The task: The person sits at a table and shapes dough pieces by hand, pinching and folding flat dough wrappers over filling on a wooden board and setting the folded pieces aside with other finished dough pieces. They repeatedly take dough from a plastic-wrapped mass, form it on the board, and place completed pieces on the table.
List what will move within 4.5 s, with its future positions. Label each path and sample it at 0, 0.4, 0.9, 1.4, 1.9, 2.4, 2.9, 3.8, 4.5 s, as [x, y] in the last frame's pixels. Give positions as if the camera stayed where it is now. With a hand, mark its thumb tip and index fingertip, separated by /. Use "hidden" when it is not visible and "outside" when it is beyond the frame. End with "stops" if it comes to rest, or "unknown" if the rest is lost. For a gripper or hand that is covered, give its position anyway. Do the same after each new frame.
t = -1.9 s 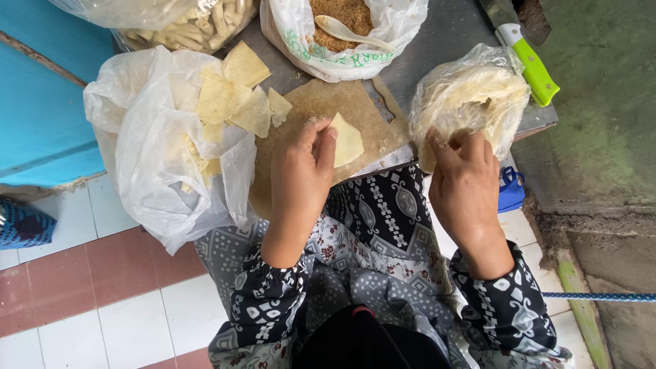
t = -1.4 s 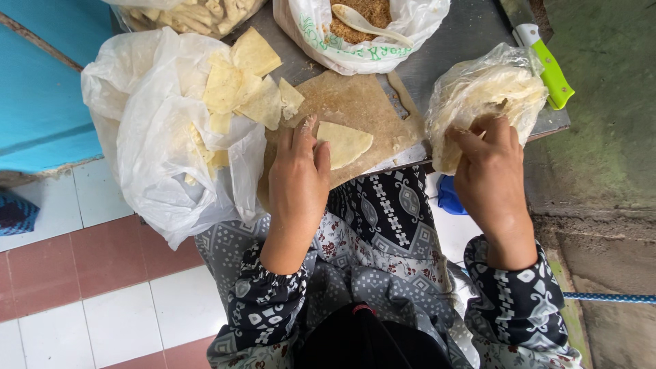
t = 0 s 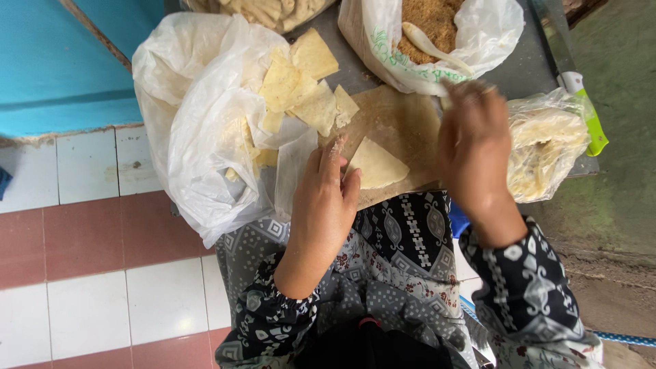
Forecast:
white plastic spoon: [428, 46] [431, 30] [435, 33] [438, 25] [427, 23] [444, 28] [439, 26] [453, 41] [402, 173]
right hand: [456, 116]/[445, 78] [446, 59]/[466, 19] [461, 60]/[455, 19] [473, 31]/outside [457, 22]/outside [489, 33]/[506, 2] [476, 23]/outside [503, 45]/[519, 15] [454, 181]/[466, 151]

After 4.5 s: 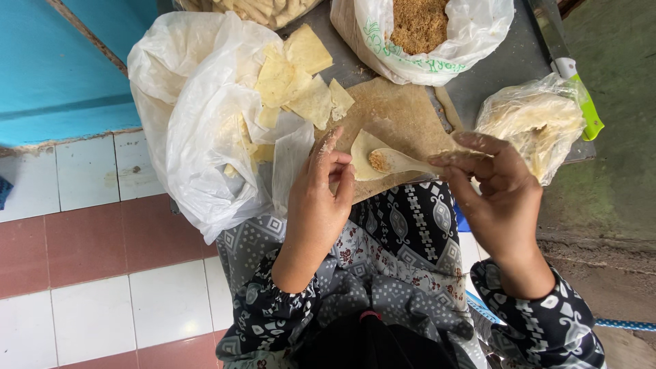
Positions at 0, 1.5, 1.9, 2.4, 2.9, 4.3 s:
white plastic spoon: [400, 163] [414, 31] stops
left hand: [351, 167]/[340, 130] [361, 173]/[352, 131] [361, 172]/[352, 127] [361, 173]/[364, 131] [359, 185]/[363, 148] [353, 164]/[354, 127]
right hand: [451, 170]/[462, 140] [397, 163]/[404, 105] [390, 153]/[391, 99] [384, 172]/[377, 121] [375, 169]/[401, 115] [365, 168]/[375, 112]

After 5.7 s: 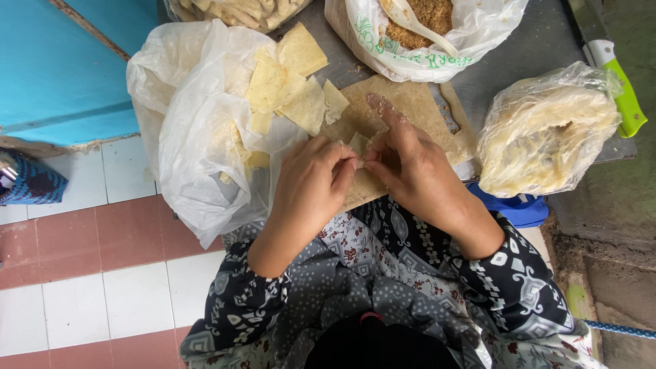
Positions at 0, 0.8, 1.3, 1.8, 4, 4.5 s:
left hand: [354, 161]/[351, 156] [344, 182]/[341, 164] [355, 176]/[336, 130] [367, 178]/[349, 135] [192, 110]/[141, 85] [233, 108]/[228, 87]
right hand: [372, 165]/[377, 97] [370, 166]/[360, 121] [374, 168]/[368, 115] [381, 179]/[376, 111] outside [302, 66]/[305, 15]

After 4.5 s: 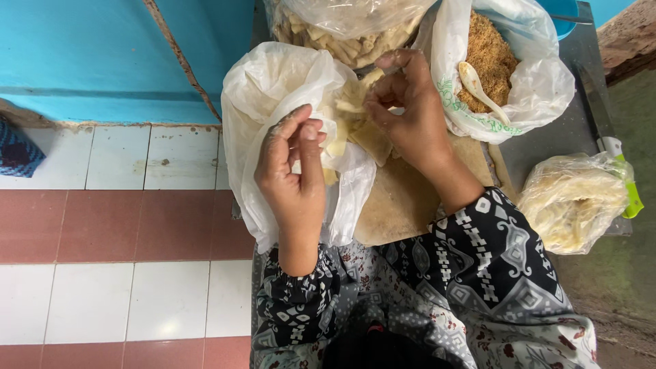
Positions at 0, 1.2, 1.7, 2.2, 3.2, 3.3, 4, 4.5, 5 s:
cracked dough wrapper: [359, 94] [411, 158] [417, 166] [416, 163] [417, 159] [421, 159] [414, 190] [418, 180] [428, 195]
left hand: [308, 128]/[307, 108] [403, 163]/[399, 153] [395, 157]/[392, 138] [407, 172]/[403, 158] [353, 149]/[353, 144] [346, 155]/[352, 144] [394, 188]/[396, 201] [402, 186]/[399, 171] [391, 196]/[378, 175]
right hand: [363, 104]/[380, 64] [422, 169]/[463, 119] [432, 171]/[470, 128] [421, 171]/[462, 139] [456, 157]/[486, 121] [467, 157]/[491, 125] [444, 191]/[440, 144] [435, 186]/[460, 152] [442, 204]/[455, 165]

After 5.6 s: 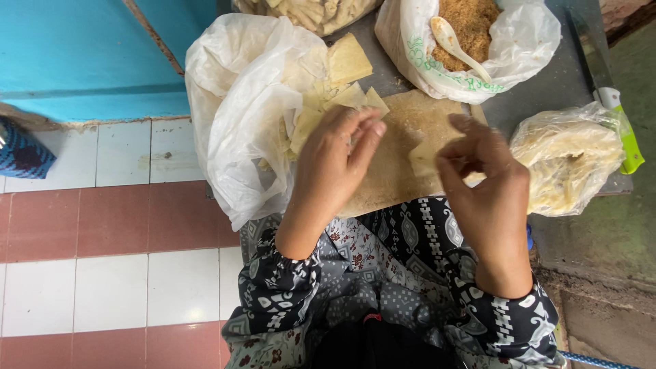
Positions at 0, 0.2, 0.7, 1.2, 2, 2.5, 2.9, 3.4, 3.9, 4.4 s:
cracked dough wrapper: [430, 158] [401, 171] [408, 163] [372, 165] [372, 165] [372, 165] [374, 162] [377, 158] [370, 162] [370, 162]
torn dough wrapper: [304, 129] [304, 129] [304, 129] [304, 129] [303, 138] [303, 155] [352, 166] [435, 176] [400, 151] [364, 154]
left hand: [381, 125]/[377, 115] [387, 135]/[379, 160] [394, 147]/[396, 118] [343, 151]/[339, 137] [297, 151]/[292, 124] [299, 143]/[303, 143] [344, 160]/[341, 147] [360, 151]/[353, 136] [361, 154]/[360, 141] [347, 186]/[343, 151]
right hand: [443, 160]/[453, 126] [430, 165]/[440, 123] [433, 159]/[442, 126] [398, 143]/[396, 125] [325, 131]/[335, 135] [352, 113]/[348, 117] [379, 163]/[364, 149] [434, 174]/[443, 120] [391, 140]/[392, 95] [367, 144]/[367, 102]

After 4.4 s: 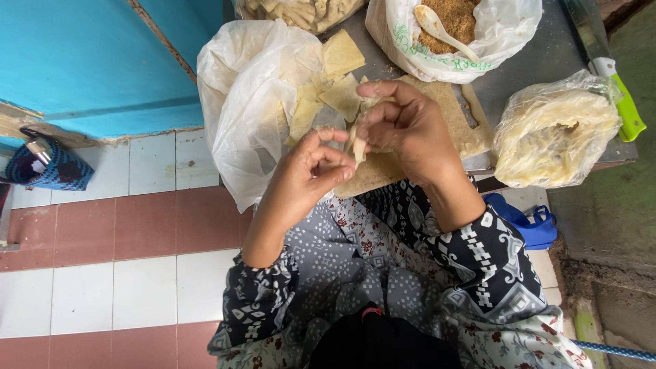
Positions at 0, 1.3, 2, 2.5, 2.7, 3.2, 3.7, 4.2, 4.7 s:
cracked dough wrapper: [369, 149] [369, 149] [383, 133] [400, 137] stops
torn dough wrapper: [360, 138] [279, 168] stops
clear plastic bag of soft dough: [556, 131] [556, 131] [556, 131] [556, 131] [556, 131] [556, 131] [555, 136] [572, 99] [557, 99]
left hand: [349, 173]/[344, 141] [380, 144]/[378, 139] [336, 143]/[334, 138] [358, 168]/[359, 152] [355, 176]/[358, 152] [355, 175]/[357, 143] [480, 124]/[493, 100] [538, 76]/[525, 74] [513, 79]/[487, 73]
right hand: [364, 131]/[362, 92] [406, 148]/[407, 108] [383, 162]/[374, 140] [446, 182]/[444, 157] [545, 181]/[541, 147] [541, 179]/[522, 152] [524, 192]/[506, 159] [562, 144]/[565, 100] [533, 155]/[526, 126]

